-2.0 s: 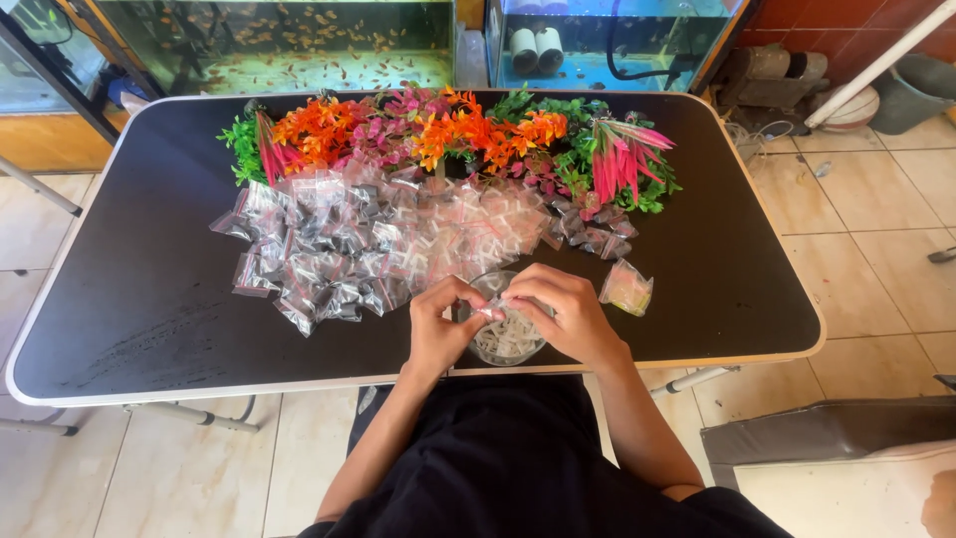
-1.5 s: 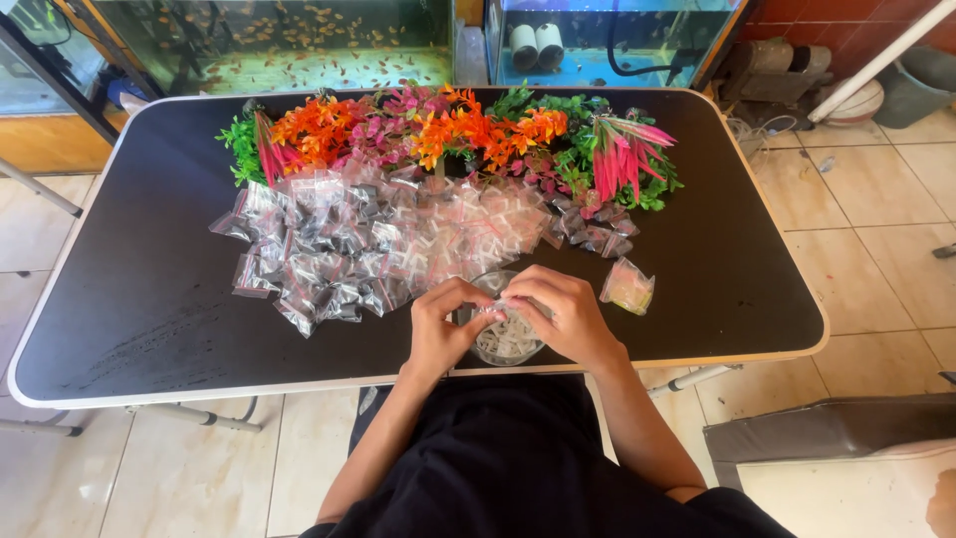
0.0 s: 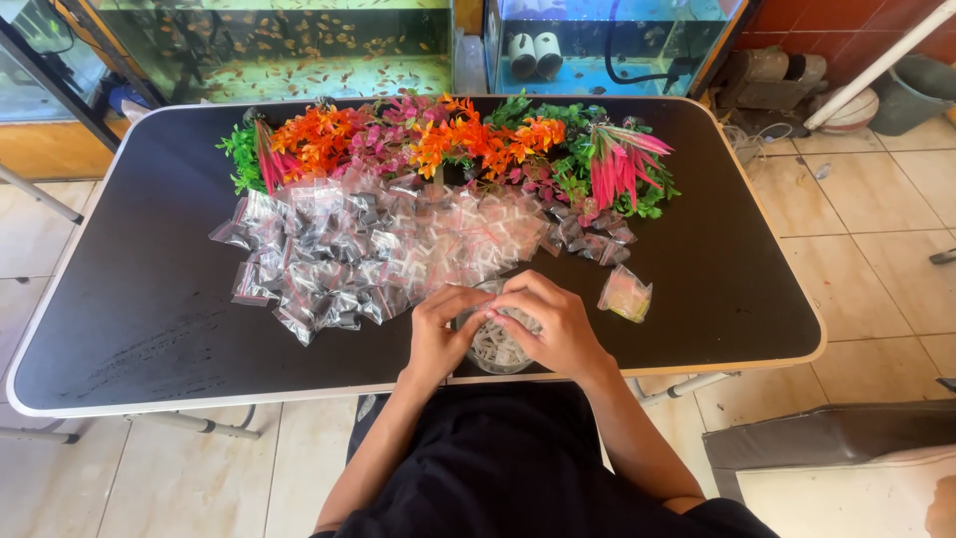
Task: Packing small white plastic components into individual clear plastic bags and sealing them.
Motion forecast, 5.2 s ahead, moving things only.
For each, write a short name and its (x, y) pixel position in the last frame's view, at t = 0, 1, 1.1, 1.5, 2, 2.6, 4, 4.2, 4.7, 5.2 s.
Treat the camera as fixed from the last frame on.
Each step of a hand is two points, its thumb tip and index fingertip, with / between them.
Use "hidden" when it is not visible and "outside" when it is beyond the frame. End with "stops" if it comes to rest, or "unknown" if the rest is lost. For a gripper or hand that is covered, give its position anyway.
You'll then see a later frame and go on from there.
small clear zip bag: (491, 312) (493, 307) (492, 308) (499, 310) (500, 314) (497, 315) (423, 288) hidden hidden hidden
left hand: (496, 310)/(496, 300) (492, 307)/(495, 307) (493, 307)/(498, 305) (501, 313)/(501, 308) (501, 318)/(498, 314) (497, 314)/(496, 311) (418, 277)/(420, 283) (372, 263)/(372, 258) (447, 291)/(434, 246) (490, 322)/(493, 291)
right hand: (495, 313)/(490, 308) (497, 310)/(492, 305) (496, 310)/(490, 302) (505, 307)/(503, 298) (501, 315)/(501, 310) (498, 318)/(501, 306) (546, 293)/(561, 294) (582, 286)/(592, 277) (554, 321)/(541, 308) (559, 291)/(554, 295)

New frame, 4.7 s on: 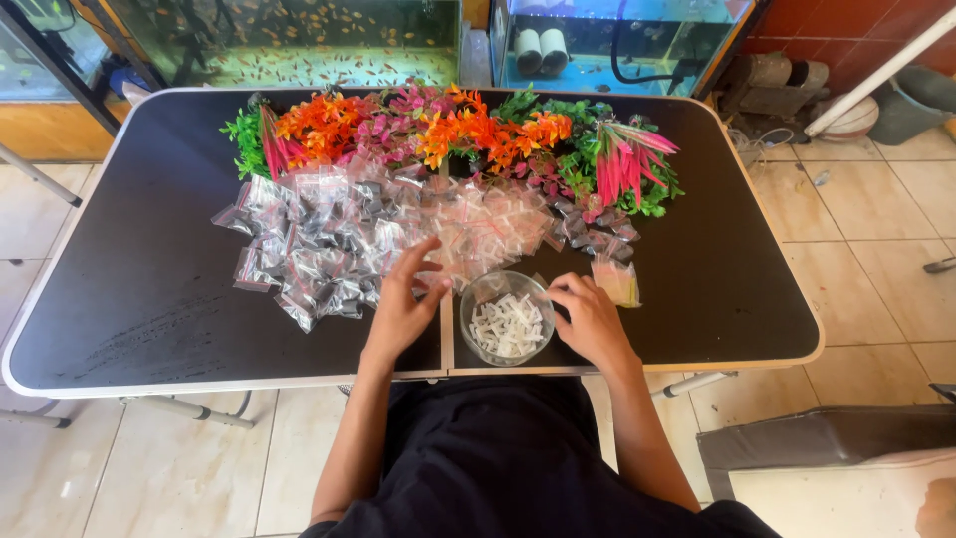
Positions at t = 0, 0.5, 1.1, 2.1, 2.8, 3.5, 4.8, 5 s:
small clear zip bag: (542, 282) (546, 282) (556, 290) (499, 323) (470, 301) (467, 299) (496, 309) (496, 309)
left hand: (450, 283)/(439, 237) (493, 315)/(496, 284) (496, 318)/(502, 288) (509, 325)/(485, 327) (476, 300)/(458, 269) (484, 302)/(468, 288) (500, 318)/(501, 299) (502, 318)/(501, 297)
right hand: (555, 317)/(542, 303) (562, 287)/(556, 290) (568, 290)/(569, 289) (504, 331)/(505, 311) (496, 335)/(484, 317) (487, 333)/(485, 332) (507, 301)/(500, 302) (507, 302)/(501, 306)

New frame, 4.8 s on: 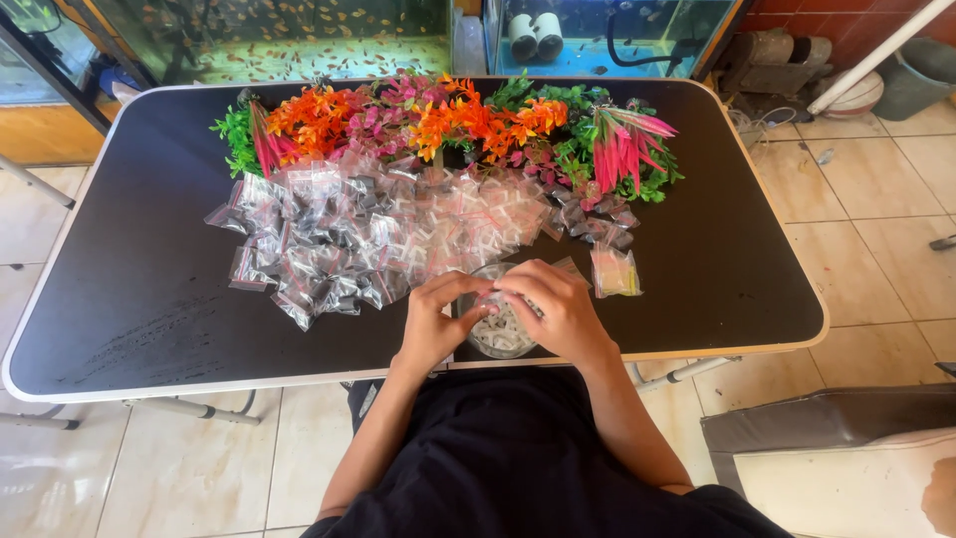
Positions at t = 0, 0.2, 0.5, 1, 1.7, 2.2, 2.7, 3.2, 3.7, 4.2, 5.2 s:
left hand: (498, 308)/(498, 289) (500, 308)/(498, 286) (497, 303)/(494, 282) (497, 302)/(494, 280) (501, 300)/(500, 286) (504, 305)/(497, 287) (506, 309)/(499, 292) (494, 294)/(493, 292) (497, 298)/(497, 299) (480, 287)/(480, 293) (435, 271)/(402, 211)
right hand: (504, 290)/(497, 292) (504, 292)/(498, 296) (506, 289)/(494, 298) (504, 298)/(494, 294) (506, 296)/(504, 286) (509, 287)/(512, 277) (524, 282)/(535, 268) (506, 294)/(509, 281) (503, 303)/(501, 290) (499, 300)/(511, 295) (556, 304)/(549, 280)

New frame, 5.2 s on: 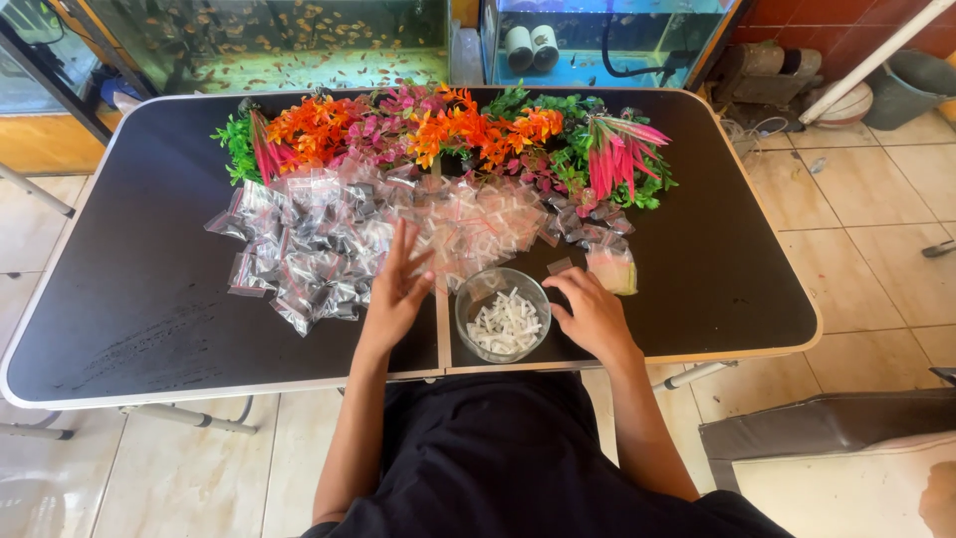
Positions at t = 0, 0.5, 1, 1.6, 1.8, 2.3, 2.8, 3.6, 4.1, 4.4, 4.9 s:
small clear zip bag: (560, 269) (558, 284) (559, 275) (500, 325) (495, 316) (499, 305) (489, 304) stops
left hand: (433, 277)/(400, 217) (448, 281)/(436, 234) (447, 277)/(437, 238) (506, 329)/(508, 322) (499, 321)/(500, 315) (496, 307)/(498, 302) (495, 306)/(492, 306) (500, 310)/(494, 313) (506, 313)/(508, 301) (503, 313)/(499, 314) (493, 304)/(495, 303)
right hand: (553, 310)/(545, 286) (552, 302)/(544, 296) (559, 284)/(551, 281) (500, 344)/(509, 329) (496, 330)/(499, 314) (508, 312)/(503, 291) (497, 307)/(495, 302) (494, 314)/(492, 300) (493, 312)/(499, 311) (492, 313)/(495, 316) (488, 324)/(488, 310)

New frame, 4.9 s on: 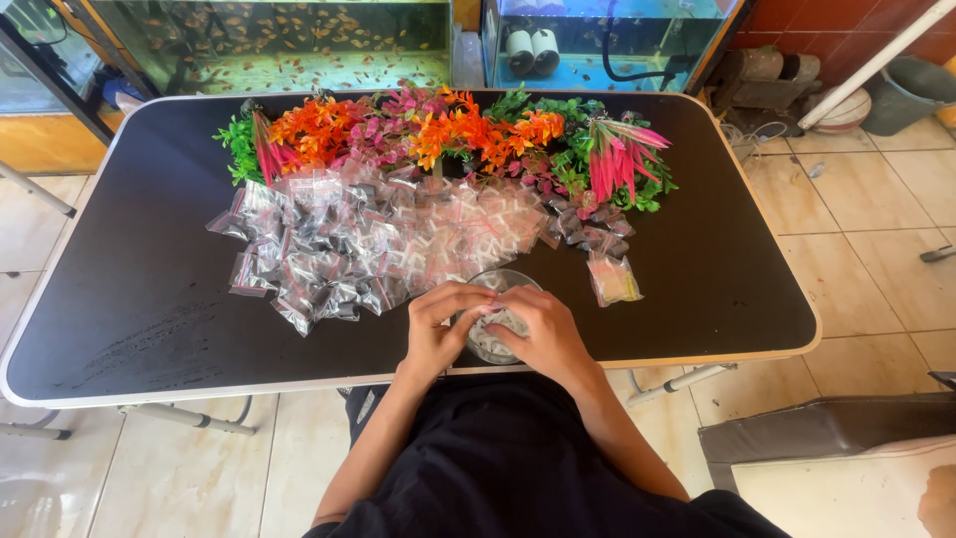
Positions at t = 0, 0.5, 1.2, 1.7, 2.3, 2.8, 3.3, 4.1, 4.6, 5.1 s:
small clear zip bag: (494, 305) (490, 314) (464, 299) (488, 304) (483, 306) (479, 307) (481, 309) (493, 304) stops
left hand: (495, 305)/(497, 304) (492, 305)/(498, 307) (472, 294)/(469, 291) (493, 308)/(493, 302) (495, 309)/(491, 305) (494, 310)/(497, 299) (500, 314)/(503, 297) (497, 299)/(498, 297) (494, 301)/(495, 302) (495, 303)/(492, 308)
right hand: (489, 325)/(489, 311) (477, 334)/(489, 316) (482, 325)/(488, 316) (491, 312)/(501, 311) (482, 310)/(488, 311) (484, 325)/(487, 310) (490, 324)/(489, 313) (499, 305)/(498, 288) (501, 308)/(499, 286) (501, 309)/(503, 297)

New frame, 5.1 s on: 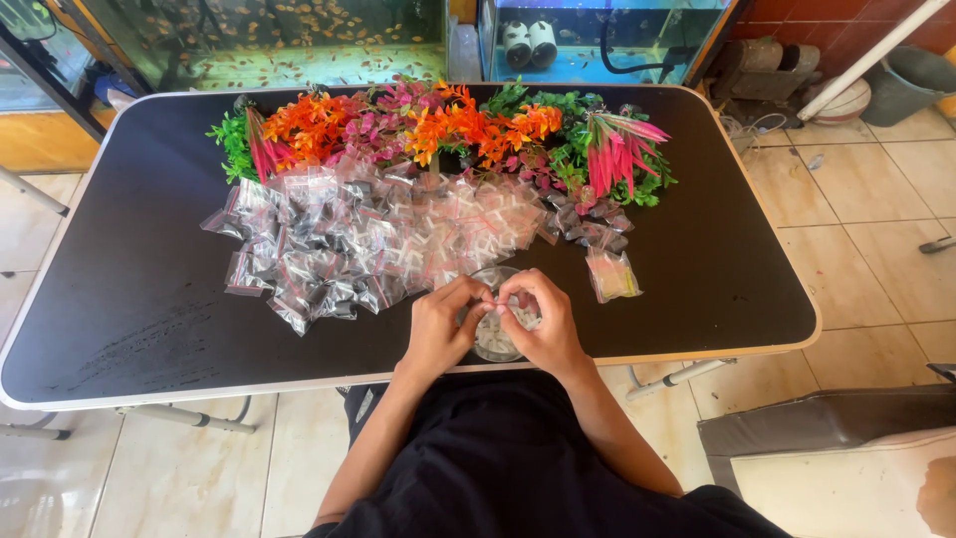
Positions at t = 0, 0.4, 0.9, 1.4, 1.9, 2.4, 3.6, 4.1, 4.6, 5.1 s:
left hand: (493, 300)/(490, 305) (485, 297)/(483, 300) (378, 256)/(377, 257) (409, 266)/(376, 223) (476, 285)/(481, 257) (479, 294)/(494, 275) (460, 298)/(489, 280) (459, 300)/(487, 279) (450, 299)/(477, 278) (441, 298)/(464, 279)
right hand: (499, 306)/(500, 294) (501, 300)/(520, 294) (557, 268)/(567, 261) (533, 292)/(526, 268) (530, 287)/(532, 256) (527, 282)/(533, 248) (520, 292)/(490, 275) (511, 292)/(520, 285) (524, 301)/(487, 283) (526, 305)/(516, 286)

